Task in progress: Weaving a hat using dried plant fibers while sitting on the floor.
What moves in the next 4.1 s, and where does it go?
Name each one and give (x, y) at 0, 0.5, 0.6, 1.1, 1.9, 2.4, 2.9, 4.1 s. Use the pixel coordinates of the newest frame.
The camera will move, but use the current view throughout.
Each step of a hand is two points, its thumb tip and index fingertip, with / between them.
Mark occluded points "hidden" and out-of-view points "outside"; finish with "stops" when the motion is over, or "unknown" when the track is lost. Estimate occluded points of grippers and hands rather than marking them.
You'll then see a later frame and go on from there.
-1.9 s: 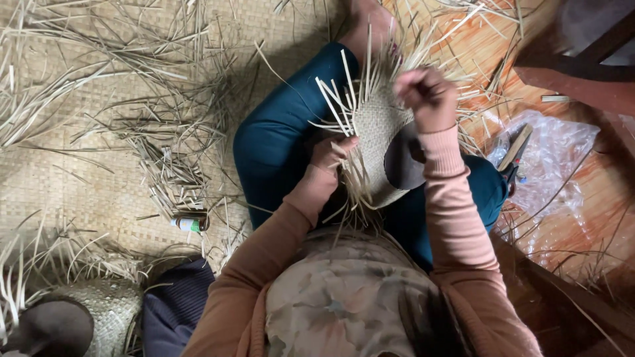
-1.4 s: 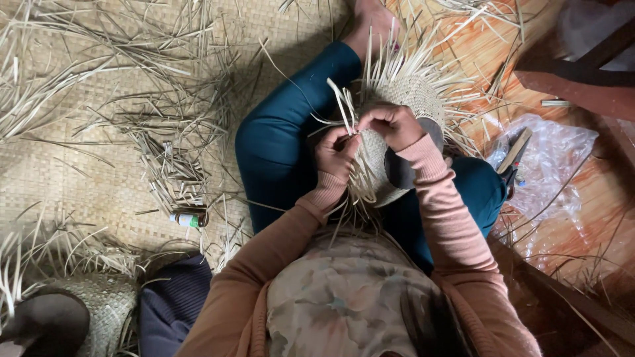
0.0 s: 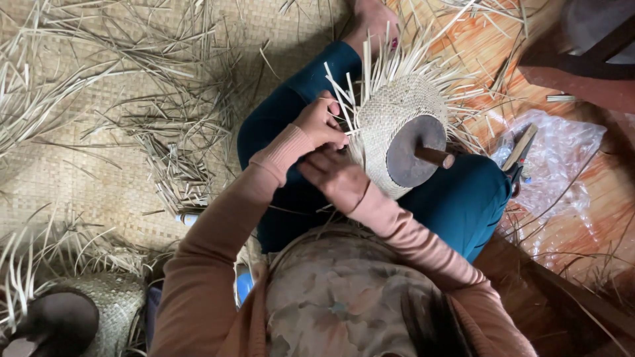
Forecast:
left hand: (342, 142)/(335, 114) (345, 125)/(339, 140) (342, 121)/(337, 136) (345, 127)/(335, 140) (352, 127)/(350, 131) (356, 128)/(348, 128) (354, 130)/(347, 124) (363, 130)/(355, 128)
right hand: (302, 171)/(299, 166) (332, 259)/(321, 257) (340, 261)/(326, 258) (359, 237)/(352, 233) (403, 165)/(403, 161) (397, 167)/(396, 160) (390, 156)/(389, 149) (420, 142)/(418, 132)

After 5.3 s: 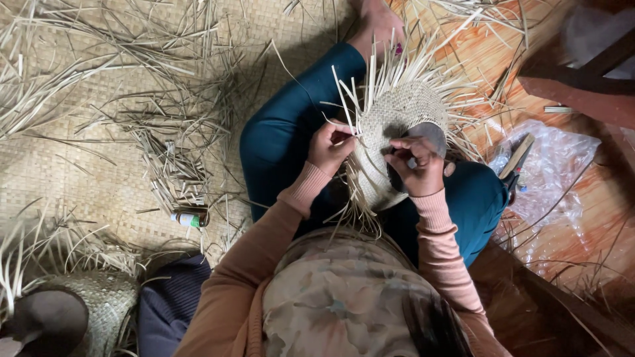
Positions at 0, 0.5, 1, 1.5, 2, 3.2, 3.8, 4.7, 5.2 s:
left hand: (354, 142)/(353, 135) (353, 141)/(350, 135) (353, 141)/(349, 135) (349, 142)/(350, 137) (351, 136)/(351, 132) (353, 138)/(354, 138) (360, 147)/(357, 150) (365, 143)/(360, 142) (366, 142)/(358, 129)
right hand: (386, 155)/(393, 141) (397, 157)/(402, 148) (394, 160)/(401, 147) (369, 154)/(374, 145) (398, 152)/(402, 147) (431, 159)/(426, 184) (441, 165)/(430, 185) (442, 166)/(432, 185) (428, 168)/(426, 181)

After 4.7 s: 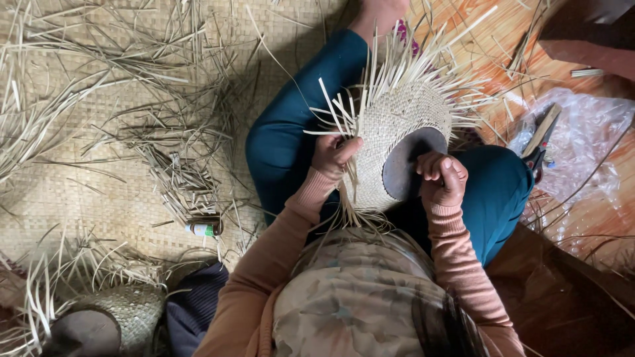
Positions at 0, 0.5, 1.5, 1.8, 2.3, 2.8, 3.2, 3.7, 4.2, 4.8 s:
left hand: (362, 143)/(357, 141) (364, 142)/(354, 128) (369, 141)/(361, 129) (367, 135)/(354, 137) (365, 133)/(357, 133) (351, 131)/(338, 122) (365, 132)/(331, 106) (359, 138)/(336, 113) (363, 147)/(346, 126) (354, 135)/(344, 129)
right hand: (444, 161)/(435, 181) (430, 163)/(429, 177) (382, 126)/(374, 120) (396, 119)/(395, 101) (374, 137)/(368, 129) (369, 131)/(358, 121) (357, 128)/(361, 114) (371, 130)/(365, 119) (373, 132)/(369, 126) (369, 148)/(365, 132)

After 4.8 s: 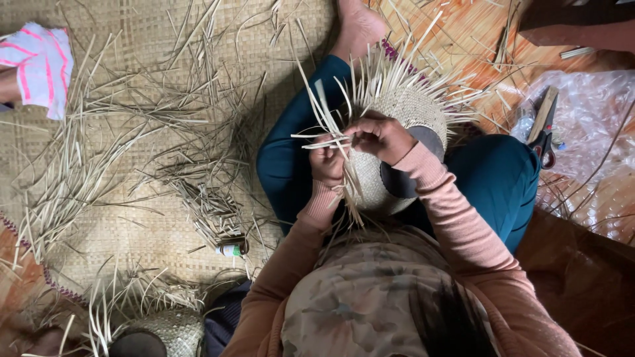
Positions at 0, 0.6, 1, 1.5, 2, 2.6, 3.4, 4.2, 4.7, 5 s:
left hand: (348, 142)/(338, 138) (347, 145)/(339, 140) (347, 144)/(342, 139) (352, 146)/(343, 133) (356, 145)/(342, 129) (349, 146)/(329, 134) (349, 140)/(331, 134) (353, 140)/(325, 128) stops
right hand: (355, 150)/(348, 136) (355, 135)/(349, 133) (350, 134)/(349, 129) (355, 134)/(353, 131) (356, 136)/(352, 118) (352, 148)/(350, 141) (356, 135)/(354, 133) (352, 136)/(349, 129) (357, 133)/(358, 126) (360, 123)/(363, 114)

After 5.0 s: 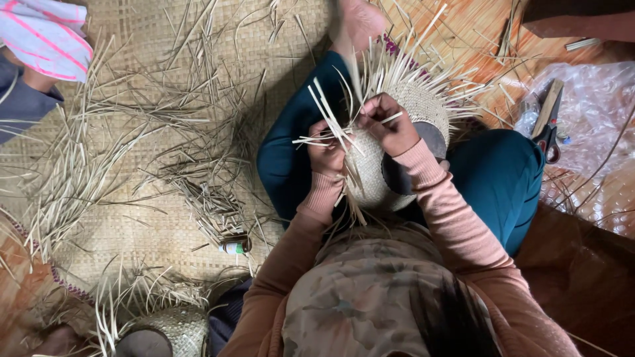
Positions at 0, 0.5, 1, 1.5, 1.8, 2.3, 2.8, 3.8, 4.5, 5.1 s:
left hand: (352, 138)/(330, 125) (352, 139)/(333, 124) (351, 140)/(328, 122) (352, 140)/(332, 121) (351, 134)/(338, 121) (355, 138)/(341, 122) (359, 136)/(337, 117) (351, 138)/(345, 126) (354, 134)/(340, 119) (344, 130)/(330, 119)
right hand: (360, 121)/(363, 112) (352, 130)/(352, 119) (345, 123)/(343, 121) (359, 120)/(361, 114) (356, 118)/(362, 109) (357, 111)/(371, 92) (355, 141)/(358, 136) (381, 132)/(379, 124) (354, 124)/(355, 115) (349, 122)/(349, 117)

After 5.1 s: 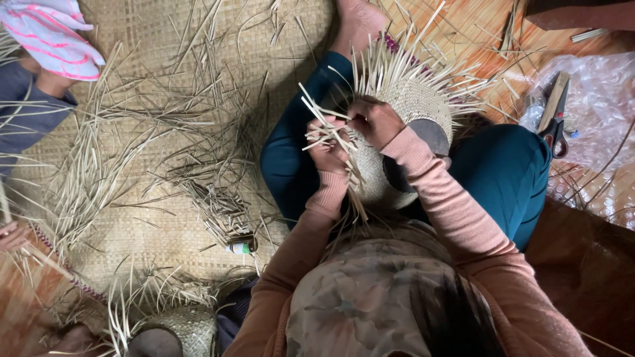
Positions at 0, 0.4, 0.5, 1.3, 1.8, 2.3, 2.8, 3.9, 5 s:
long dried fiber strand: hidden hidden hidden (562, 93) (483, 184) (490, 185) stops
left hand: (345, 132)/(331, 121) (346, 132)/(322, 129) (349, 134)/(321, 125) (353, 130)/(352, 128) (351, 138)/(357, 136) (369, 148)/(356, 141) (355, 144)/(347, 134) (348, 133)/(345, 127) (354, 143)/(337, 129)
right hand: (349, 125)/(349, 119) (347, 126)/(346, 125) (347, 126)/(348, 125) (595, 115)/(593, 108) (484, 185)/(492, 183) (414, 140)/(412, 134) (363, 133)/(360, 132) (360, 130)/(356, 129) (365, 131)/(350, 127)

